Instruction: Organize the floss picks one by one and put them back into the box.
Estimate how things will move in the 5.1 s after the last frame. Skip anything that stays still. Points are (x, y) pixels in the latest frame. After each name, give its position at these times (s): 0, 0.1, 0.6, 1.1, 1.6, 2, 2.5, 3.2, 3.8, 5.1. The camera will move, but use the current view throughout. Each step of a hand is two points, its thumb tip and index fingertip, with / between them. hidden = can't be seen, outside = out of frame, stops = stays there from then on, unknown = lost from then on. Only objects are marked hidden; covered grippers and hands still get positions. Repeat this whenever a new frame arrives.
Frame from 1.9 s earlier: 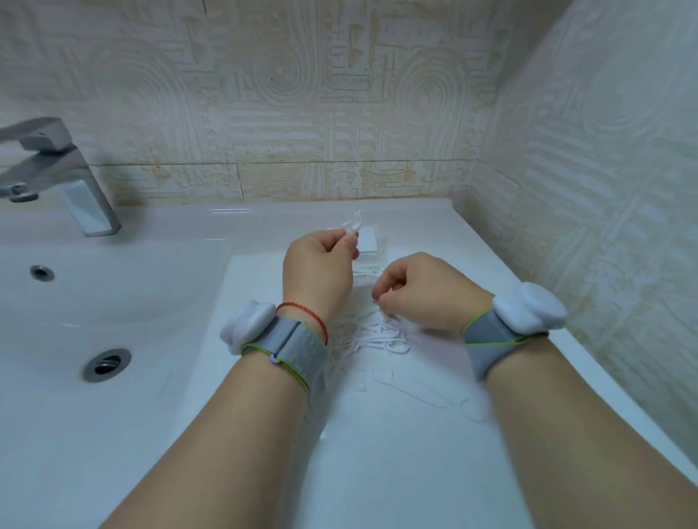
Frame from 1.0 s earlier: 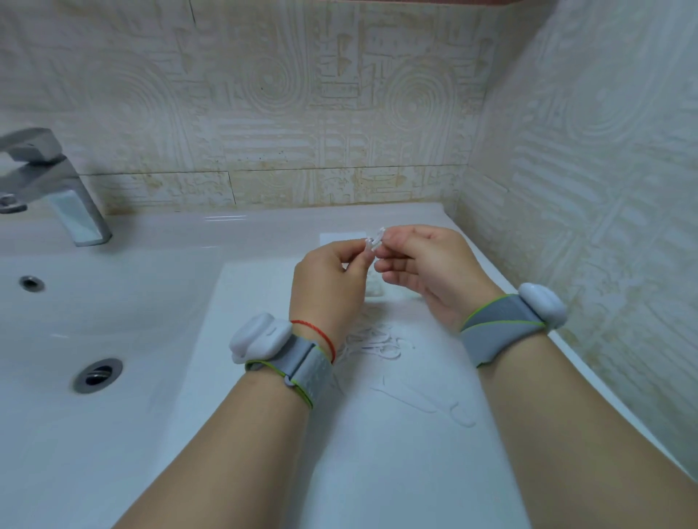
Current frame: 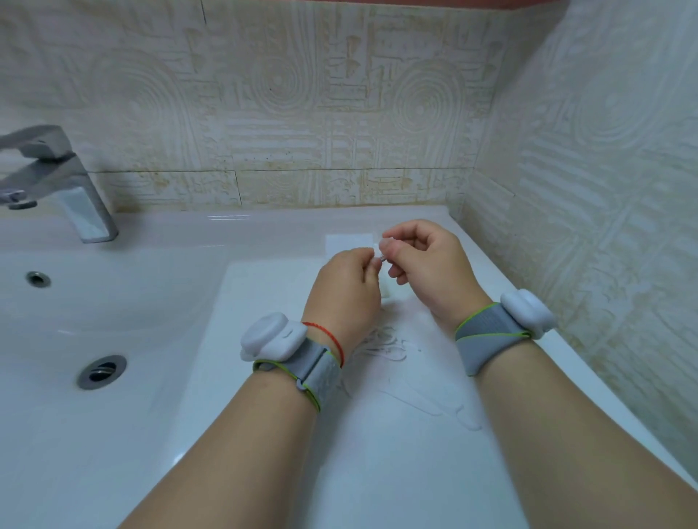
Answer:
small bunch of white floss picks: (378, 252) (380, 254) (379, 256) (388, 260) (377, 257) (378, 255) (367, 284) (360, 282) stops
left hand: (375, 255)/(378, 276) (377, 255)/(376, 283) (374, 250)/(373, 250) (388, 259)/(400, 271) (374, 259)/(383, 269) (340, 269)/(340, 244) (340, 276)/(339, 271) (329, 273)/(330, 275) (322, 275)/(321, 260) (398, 346)/(367, 342)
right hand: (382, 241)/(383, 236) (382, 241)/(385, 242) (385, 238)/(381, 240) (375, 235)/(365, 239) (370, 238)/(364, 243) (398, 238)/(393, 234) (376, 264)/(369, 262) (397, 254)/(398, 272) (402, 283)/(411, 306) (390, 277)/(381, 276)

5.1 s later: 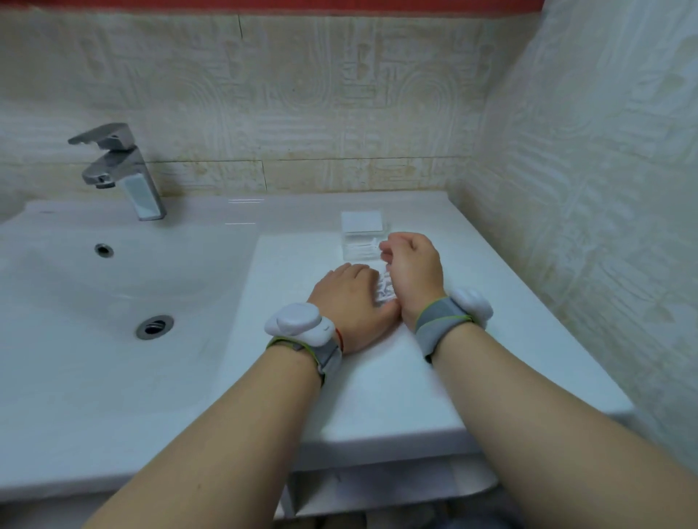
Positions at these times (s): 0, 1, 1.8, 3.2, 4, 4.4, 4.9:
small bunch of white floss picks: hidden hidden (396, 248) (372, 196) (362, 206) (373, 209) (365, 219)
left hand: (396, 293)/(373, 293) (366, 289)/(369, 266) (363, 261)/(369, 261) (356, 205)/(368, 205) (350, 204)/(356, 209) (377, 219)/(383, 218) (367, 219)/(371, 228)
right hand: (391, 240)/(384, 240) (389, 280)/(379, 267) (419, 244)/(416, 252) (383, 196)/(388, 184) (381, 198)/(380, 197) (379, 192)/(379, 193) (366, 205)/(362, 197)

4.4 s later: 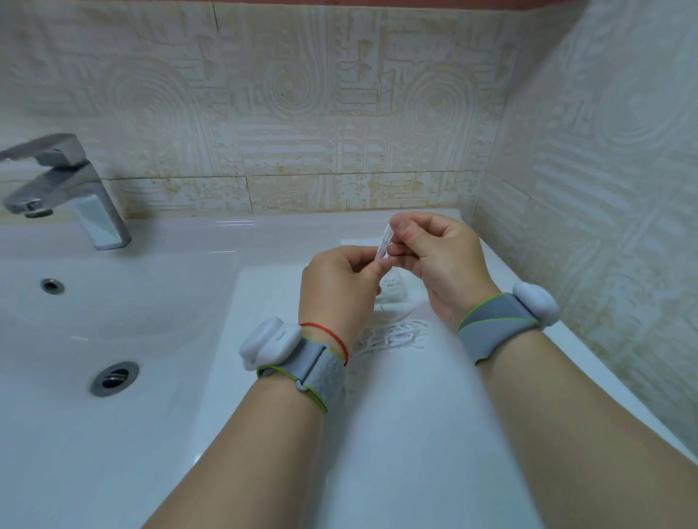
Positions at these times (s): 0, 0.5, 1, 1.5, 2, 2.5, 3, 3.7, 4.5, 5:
small bunch of white floss picks: (384, 244) (373, 256) (372, 260) (372, 276) (376, 285) (383, 283) hidden hidden hidden hidden
small bunch of white floss picks: hidden hidden hidden hidden hidden hidden hidden hidden (388, 309) (399, 285)
left hand: (388, 255)/(397, 255) (375, 255)/(380, 265) (366, 257)/(364, 247) (354, 277)/(343, 264) (356, 277)/(344, 264) (354, 267)/(338, 253) (365, 326)/(330, 302) (398, 339)/(380, 299) (369, 318)/(373, 307) (366, 310)/(373, 303)
right hand: (390, 220)/(390, 222) (374, 237)/(368, 227) (377, 246)/(375, 239) (380, 258)/(376, 257) (381, 254)/(382, 266) (395, 242)/(393, 253) (431, 272)/(439, 295) (409, 307)/(396, 308) (399, 299)/(394, 306) (440, 262)/(427, 269)

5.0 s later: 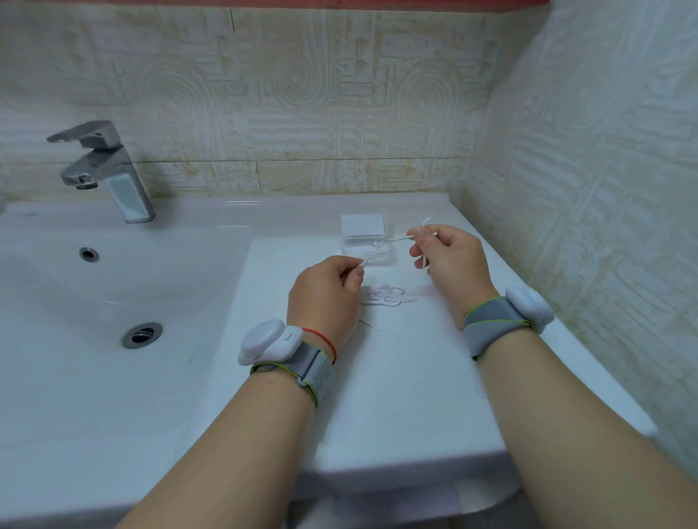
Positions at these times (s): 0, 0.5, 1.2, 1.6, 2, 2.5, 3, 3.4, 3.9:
small bunch of white floss picks: (384, 247) (367, 216) (347, 220) (343, 213) (343, 218) (364, 222) (379, 227) (373, 219) (371, 217)
left hand: (356, 266)/(362, 262) (372, 229)/(373, 223) (368, 215)/(353, 211) (354, 204)/(358, 211) (345, 210)/(353, 217) (370, 225)/(374, 234) (386, 234)/(391, 244) (385, 224)/(392, 239) (382, 224)/(393, 236)
right hand: (418, 228)/(408, 234) (379, 205)/(373, 209) (370, 212)/(364, 221) (365, 212)/(359, 216) (372, 208)/(374, 214) (373, 213)/(374, 209) (382, 207)/(374, 206) (372, 203)/(351, 208) (374, 202)/(357, 206)

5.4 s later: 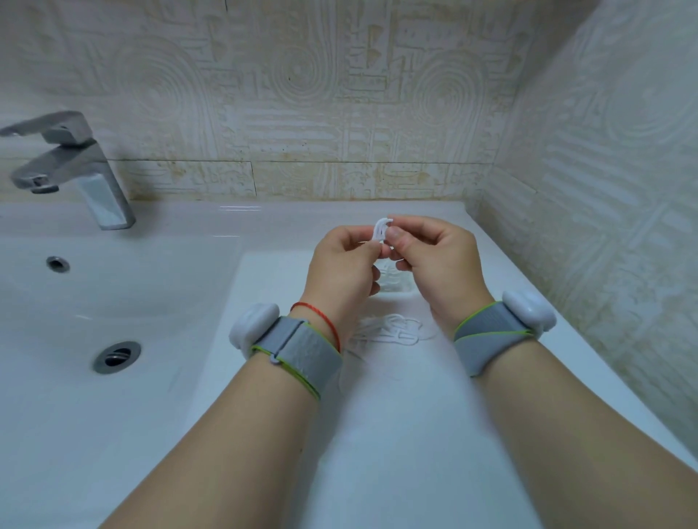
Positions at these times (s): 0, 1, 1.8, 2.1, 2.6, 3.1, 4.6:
small bunch of white floss picks: (381, 233) (384, 255) (380, 238) (375, 234) (393, 246) (385, 263) (386, 273)
left hand: (381, 249)/(384, 236) (400, 249)/(396, 244) (384, 248)/(382, 236) (378, 245)/(363, 229) (360, 251)/(355, 235) (377, 267)/(369, 278) (371, 270)/(359, 260)
right hand: (389, 228)/(384, 219) (384, 229)/(369, 226) (385, 224)/(377, 225) (393, 219)/(388, 224) (418, 226)/(416, 229) (395, 246)/(392, 242) (405, 249)/(403, 256)

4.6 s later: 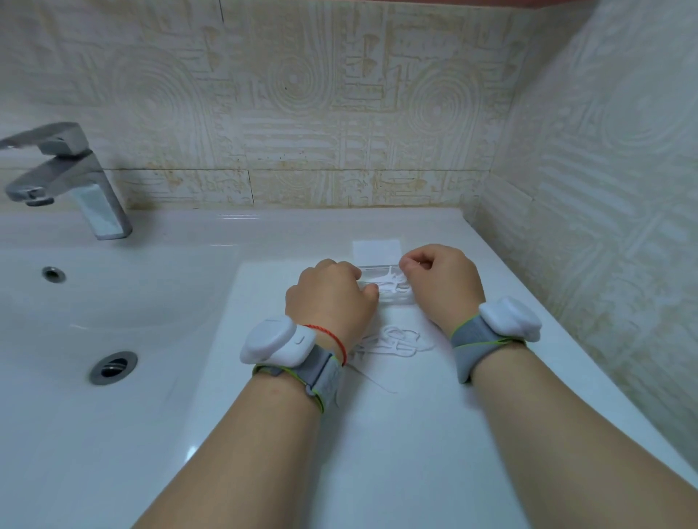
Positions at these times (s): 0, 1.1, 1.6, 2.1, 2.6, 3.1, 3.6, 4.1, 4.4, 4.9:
left hand: (368, 280)/(357, 269) (361, 278)/(360, 273) (362, 278)/(360, 278) (360, 280)/(354, 277) (359, 281)/(354, 275) (360, 280)/(352, 274) (361, 280)/(356, 270) (358, 280)/(353, 272) (357, 277)/(353, 265) (332, 295)/(322, 279)
right hand: (402, 258)/(401, 265) (385, 272)/(379, 272) (387, 274)/(381, 265) (388, 276)/(382, 279) (391, 266)/(387, 254) (386, 267)/(384, 276) (389, 267)/(386, 273) (396, 268)/(394, 277) (413, 255)/(412, 269) (427, 275)/(423, 286)

